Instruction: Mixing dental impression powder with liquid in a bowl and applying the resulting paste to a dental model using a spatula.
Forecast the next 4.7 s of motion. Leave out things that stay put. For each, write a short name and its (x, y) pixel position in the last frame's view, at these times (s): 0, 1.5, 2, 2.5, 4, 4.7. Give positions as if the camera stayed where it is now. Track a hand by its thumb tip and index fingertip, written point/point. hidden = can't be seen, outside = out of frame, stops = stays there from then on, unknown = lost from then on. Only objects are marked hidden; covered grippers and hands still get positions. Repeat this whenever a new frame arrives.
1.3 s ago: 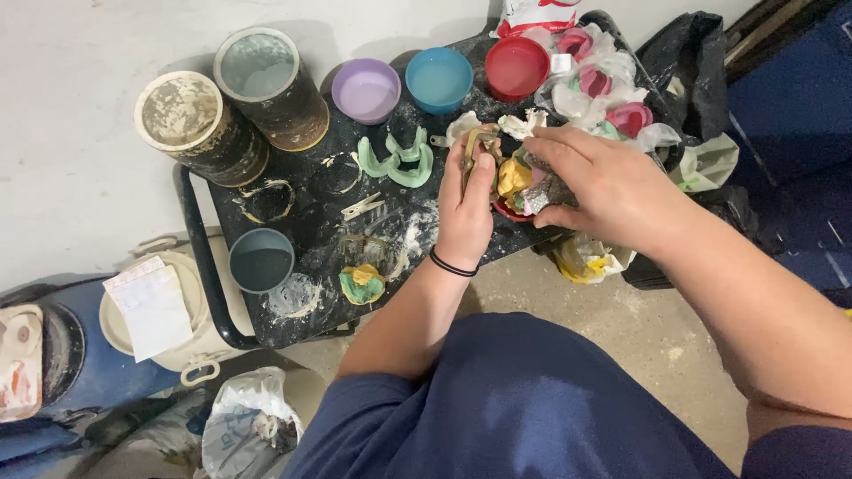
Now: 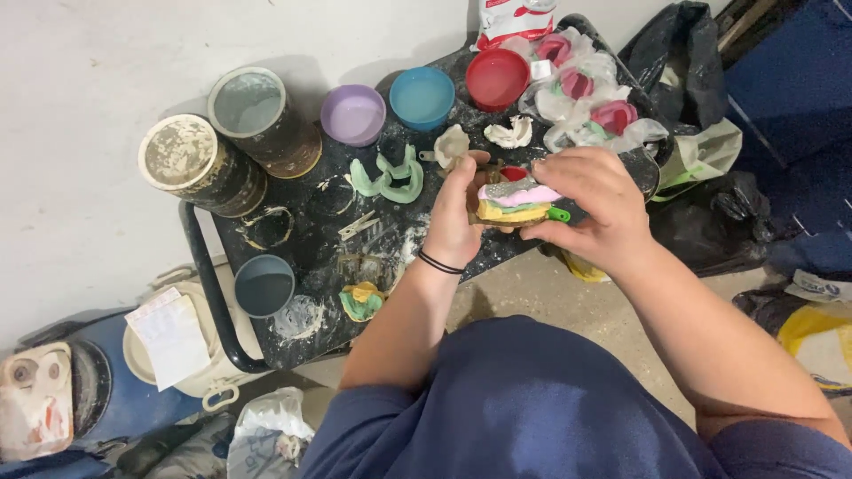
dental model on brass articulator with impression tray: (514, 202) (505, 181) (507, 180) (505, 168) stops
left hand: (464, 163)/(487, 158) (448, 150)/(476, 156) (449, 148)/(473, 155) (454, 150)/(455, 150) (510, 182)/(451, 153) (500, 177)/(443, 151)
right hand: (520, 237)/(535, 172) (535, 253)/(613, 169) (549, 248)/(624, 159) (528, 259)/(602, 167) (547, 242)/(604, 129) (552, 280)/(610, 197)

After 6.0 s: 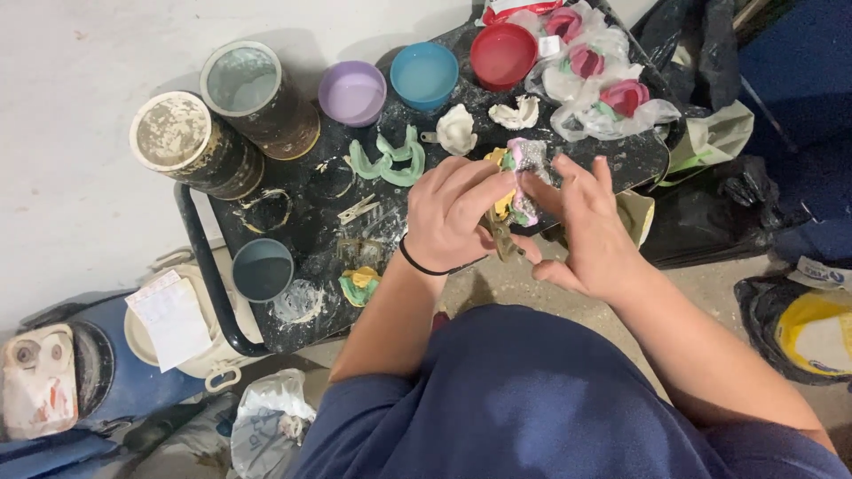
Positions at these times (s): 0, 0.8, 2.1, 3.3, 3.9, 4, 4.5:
dental model on brass articulator with impression tray: (514, 190) (517, 191) (507, 182) (499, 179) (500, 185) stops
left hand: (524, 246)/(529, 169) (546, 247)/(526, 184) (528, 221)/(504, 190) (503, 248)/(469, 190) (508, 257)/(467, 201) (516, 254)/(472, 201) (540, 244)/(468, 190)
right hand: (537, 279)/(568, 172) (564, 251)/(587, 144) (558, 282)/(583, 170) (589, 316)/(628, 203) (549, 319)/(602, 218) (537, 318)/(595, 224) (590, 305)/(641, 203)

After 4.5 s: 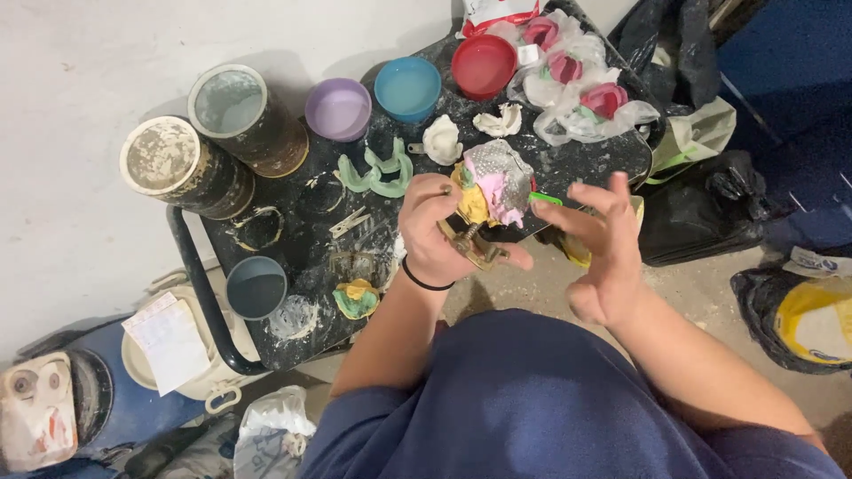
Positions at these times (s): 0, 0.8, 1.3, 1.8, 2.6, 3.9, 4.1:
dental model on brass articulator with impression tray: (485, 194) (493, 196) (484, 199) (489, 201) (483, 197) (449, 194) (456, 195)
left hand: (524, 248)/(449, 200) (521, 254)/(441, 177) (514, 252)/(432, 173) (530, 256)/(459, 187) (519, 256)/(447, 185) (378, 162)/(449, 137) (383, 163)/(454, 143)
right hand: (577, 306)/(618, 203) (565, 316)/(590, 222) (617, 208)/(590, 108) (595, 240)/(574, 121) (602, 270)/(612, 157) (575, 289)/(576, 170) (550, 304)/(569, 182)

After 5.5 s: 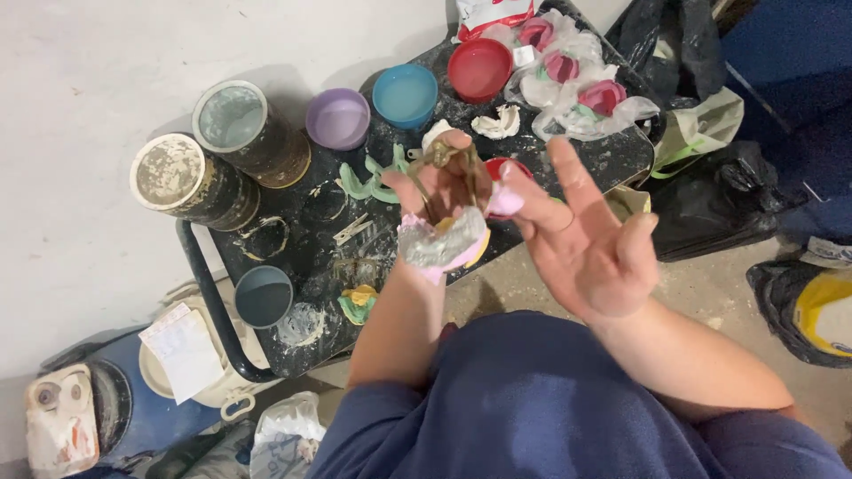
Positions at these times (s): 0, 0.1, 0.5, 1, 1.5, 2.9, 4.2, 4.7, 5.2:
dental model on brass articulator with impression tray: (443, 224) (442, 230) (450, 240) (448, 244) (464, 246) (487, 221) (489, 208) (472, 202) (479, 203)
left hand: (389, 177)/(468, 146) (393, 178)/(470, 154) (394, 190)/(458, 149) (390, 197)/(453, 153) (402, 198)/(473, 149) (453, 183)/(505, 126) (480, 222)/(494, 127) (465, 253)/(447, 142) (507, 298)/(489, 217)
right hand: (650, 211)/(555, 144) (633, 228)/(546, 156) (582, 274)/(539, 186) (534, 328)/(557, 221) (626, 254)/(596, 166) (631, 195)/(577, 132) (660, 181)/(607, 114) (655, 219)/(632, 140) (650, 245)/(628, 159)

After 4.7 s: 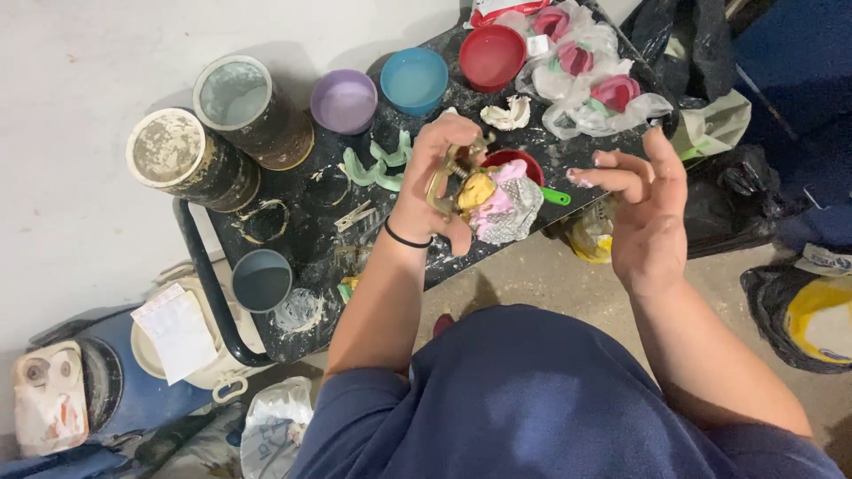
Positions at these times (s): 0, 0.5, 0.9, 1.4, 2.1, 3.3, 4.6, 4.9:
dental model on brass articulator with impression tray: (487, 196) (495, 197) (485, 195) (476, 187) (478, 189) (475, 182) (489, 185) (487, 182)
left hand: (477, 248)/(465, 132) (518, 296)/(506, 212) (508, 267)/(460, 191) (507, 217)/(419, 167) (406, 181)/(426, 157) (402, 171)/(449, 163) (517, 249)/(437, 181) (522, 254)/(436, 183)
right hand: (673, 222)/(653, 139) (668, 249)/(649, 159) (638, 246)/(638, 155) (622, 239)/(641, 157) (560, 276)/(585, 169) (638, 259)/(643, 163) (570, 266)/(542, 183) (594, 274)/(608, 165)

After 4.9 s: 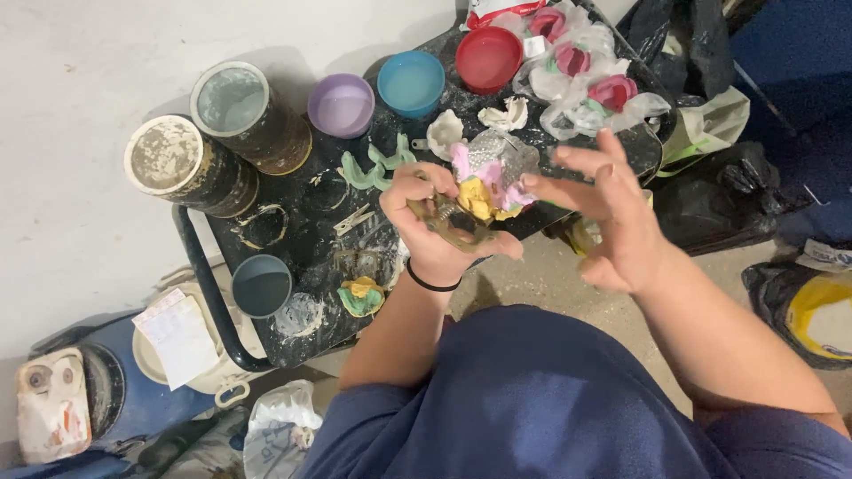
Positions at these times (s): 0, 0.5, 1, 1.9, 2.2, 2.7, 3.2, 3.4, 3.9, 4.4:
dental model on brass articulator with impression tray: (481, 185) (476, 183) (489, 190) (499, 197) (496, 195) (491, 192) (490, 190) (486, 189) (362, 196) (404, 228)
green plastic spatula: (547, 190) (547, 190) (547, 190) (547, 190) (547, 190) (547, 190) (547, 190) (547, 190) (509, 184) (519, 188)
left hand: (517, 256)/(429, 186) (492, 247)/(416, 183) (426, 174)/(458, 155) (447, 170)/(494, 164) (440, 171)/(490, 164) (429, 181)/(470, 162) (430, 192)/(450, 160) (425, 192)/(446, 160) (316, 201)/(314, 168) (412, 243)/(380, 221)
right hand: (588, 275)/(600, 167) (622, 272)/(622, 188) (616, 296)/(649, 170) (636, 282)/(687, 169) (612, 286)/(659, 182) (595, 290)/(646, 182) (555, 316)/(633, 201) (550, 325)/(637, 208) (546, 213)/(550, 171) (514, 229)/(507, 177)

